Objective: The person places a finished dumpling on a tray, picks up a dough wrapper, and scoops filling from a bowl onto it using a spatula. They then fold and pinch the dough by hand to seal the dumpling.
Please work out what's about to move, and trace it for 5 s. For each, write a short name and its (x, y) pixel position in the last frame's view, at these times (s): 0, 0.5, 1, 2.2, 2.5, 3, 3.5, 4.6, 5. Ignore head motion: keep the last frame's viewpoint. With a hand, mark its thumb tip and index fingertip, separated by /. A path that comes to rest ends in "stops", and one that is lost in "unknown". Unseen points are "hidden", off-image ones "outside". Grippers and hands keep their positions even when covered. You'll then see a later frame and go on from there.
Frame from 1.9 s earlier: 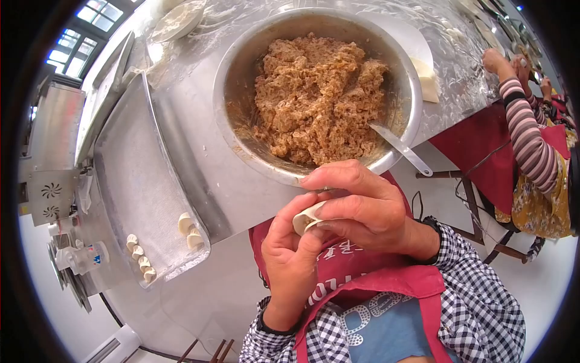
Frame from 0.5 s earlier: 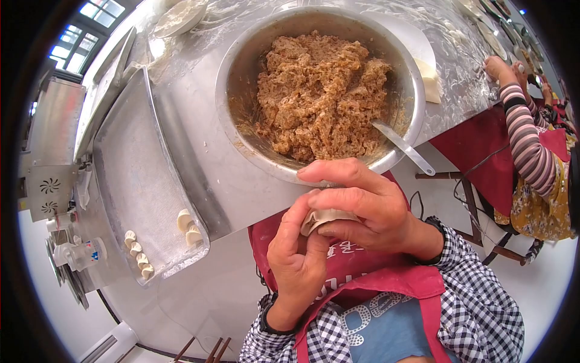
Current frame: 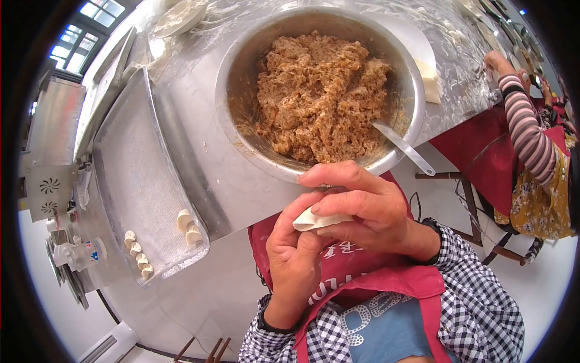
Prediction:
white crescent dumpling: (317, 219) (323, 222) (326, 219) (336, 230) (334, 235) (342, 242) (339, 232) (329, 232) (325, 231)
left hand: (313, 229)/(310, 190) (326, 230)/(310, 189) (324, 230)/(316, 194) (312, 226)/(325, 197) (307, 218)/(328, 197) (286, 215)/(334, 204) (286, 224)/(332, 202) (290, 223)/(337, 204) (302, 223)/(329, 203)
right hand: (320, 222)/(324, 210) (321, 226)/(325, 214) (324, 227)/(326, 212) (327, 229)/(332, 212) (325, 234)/(329, 218) (334, 232)/(328, 219) (331, 240)/(330, 220) (329, 246)/(323, 225) (328, 242)/(325, 228)

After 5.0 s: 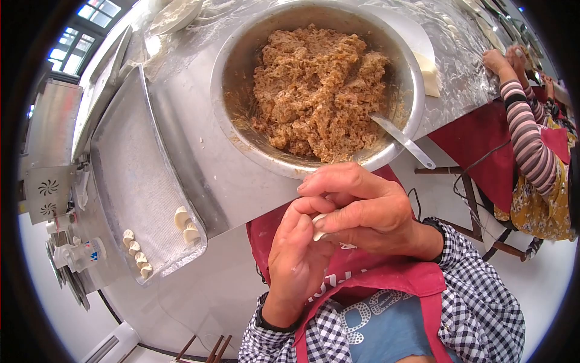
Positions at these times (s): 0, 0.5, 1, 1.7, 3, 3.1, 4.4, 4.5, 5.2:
white crescent dumpling: (323, 227) (326, 223) (325, 219) (327, 225) (310, 230) (315, 226) (324, 226) (325, 225) (328, 229)
left hand: (298, 219)/(326, 198) (304, 218)/(324, 194) (302, 216)/(322, 192) (297, 213)/(316, 187) (289, 205)/(312, 179) (288, 207)/(311, 183) (279, 209)/(327, 194) (285, 209)/(331, 193) (297, 214)/(339, 193)
right hand: (326, 239)/(322, 225) (323, 232)/(323, 209) (326, 234)/(328, 217) (319, 237)/(313, 204) (313, 244)/(307, 210) (312, 240)/(307, 208) (329, 242)/(331, 232) (326, 236)/(333, 228) (336, 241)/(334, 231)

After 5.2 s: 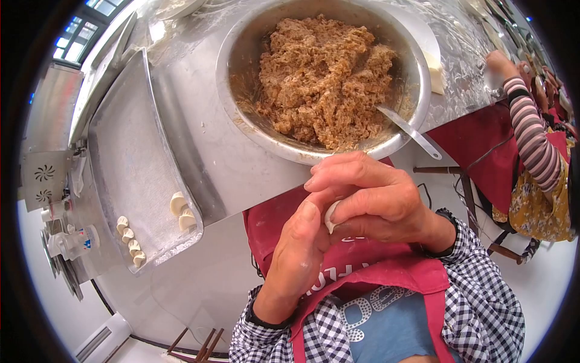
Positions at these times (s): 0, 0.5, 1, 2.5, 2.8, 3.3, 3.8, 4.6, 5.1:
white crescent dumpling: (333, 216) (334, 221) (340, 215) (316, 217) (317, 208) (269, 214) (145, 203) (170, 185) (169, 187)
left hand: (302, 197)/(344, 180) (308, 200)/(348, 181) (312, 205)/(352, 189) (285, 192)/(318, 170) (262, 195)/(307, 171) (234, 211)/(262, 178) (142, 200)/(141, 188) (167, 186)/(167, 177) (164, 203)/(161, 198)
right hand: (340, 229)/(339, 217) (338, 229)/(333, 213) (333, 227)/(333, 210) (321, 227)/(310, 190) (307, 217)/(306, 186) (283, 244)/(276, 190) (328, 220)/(322, 214) (334, 206)/(334, 205) (334, 207)/(332, 206)

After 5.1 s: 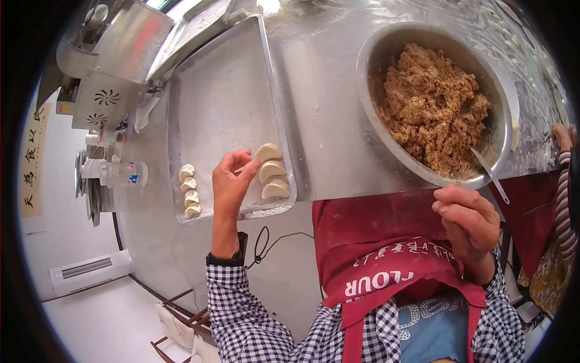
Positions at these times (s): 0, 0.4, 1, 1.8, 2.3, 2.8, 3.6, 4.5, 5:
white crescent dumpling: (268, 152) (268, 152) (268, 152) (268, 152) (268, 152) (268, 152) (271, 151) (285, 154) (285, 154)
left hand: (256, 162)/(252, 156) (265, 167)/(263, 165) (265, 168)/(265, 166) (265, 194)/(263, 192) (263, 172)/(259, 170) (262, 174)/(263, 170) (259, 158)/(262, 144) (264, 155)/(267, 147) (247, 161)/(244, 144)
right hand: (440, 212)/(445, 209) (437, 204)/(442, 201) (435, 201)/(437, 197) (434, 202)/(437, 197) (436, 201)/(440, 196) (436, 200)/(440, 195) (451, 201)/(457, 196) (494, 222)/(501, 217) (519, 131)/(520, 123)

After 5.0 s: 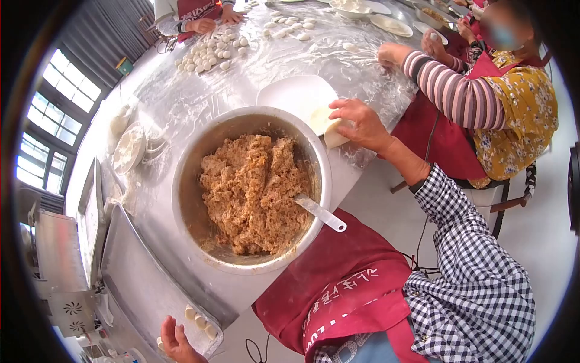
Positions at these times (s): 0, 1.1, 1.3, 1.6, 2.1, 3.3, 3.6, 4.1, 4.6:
round dough wrapper: (336, 134) (305, 272) (285, 286) (284, 287) (267, 299) (254, 283) (255, 288) (261, 297) (264, 295)
flat metal spatula: (321, 213) (321, 213) (321, 213) (321, 213) (321, 213) (322, 212) (315, 201) (311, 200) (291, 215)
left hand: (177, 328)/(168, 318) (286, 277)/(316, 266) (264, 284)/(287, 265) (285, 285)/(281, 266) (264, 296)/(264, 278) (255, 277)/(252, 261) (259, 281)/(255, 266) (267, 290)/(262, 278) (265, 292)/(262, 280)
right hand: (341, 122)/(335, 114) (326, 269)/(322, 260) (317, 302)/(310, 300) (348, 239)/(349, 226) (317, 284)/(307, 266) (325, 242)/(313, 219) (303, 210)/(300, 207) (312, 205)/(305, 197) (289, 218)/(282, 215)

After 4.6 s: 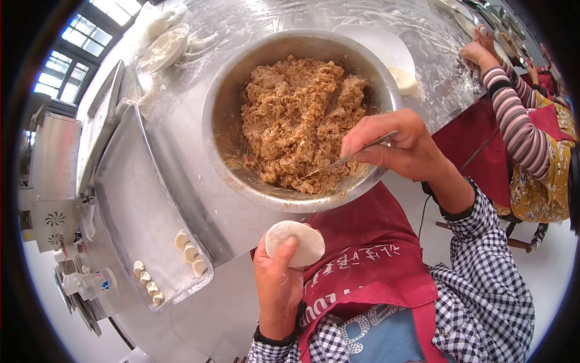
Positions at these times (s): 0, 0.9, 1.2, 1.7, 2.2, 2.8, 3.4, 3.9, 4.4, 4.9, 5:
round dough wrapper: (295, 243) (299, 236) (297, 236) (297, 236) (305, 232) (309, 233) (294, 233) (300, 247) (308, 252) (314, 250) (308, 252)
flat metal spatula: (351, 157) (334, 225) (339, 244) (334, 248) (372, 174) (345, 221) (338, 252) (361, 170) (370, 180) stops
left hand: (291, 239)/(288, 223) (262, 228)/(290, 210) (264, 226)/(290, 211) (262, 227)/(289, 211) (271, 223)/(295, 207) (275, 223)/(301, 207) (264, 229)/(286, 212) (270, 239)/(292, 221) (279, 241)/(304, 220) (329, 263)/(316, 225) (324, 261)/(316, 228)
right hand: (357, 158)/(352, 151) (367, 229)/(366, 222) (371, 258)/(369, 250) (372, 263)/(367, 255) (391, 177)/(387, 166) (385, 226)/(382, 217) (373, 266)/(371, 262) (377, 185)/(375, 176) (332, 255)/(335, 248) (316, 255)/(324, 248) (310, 259)/(313, 250)

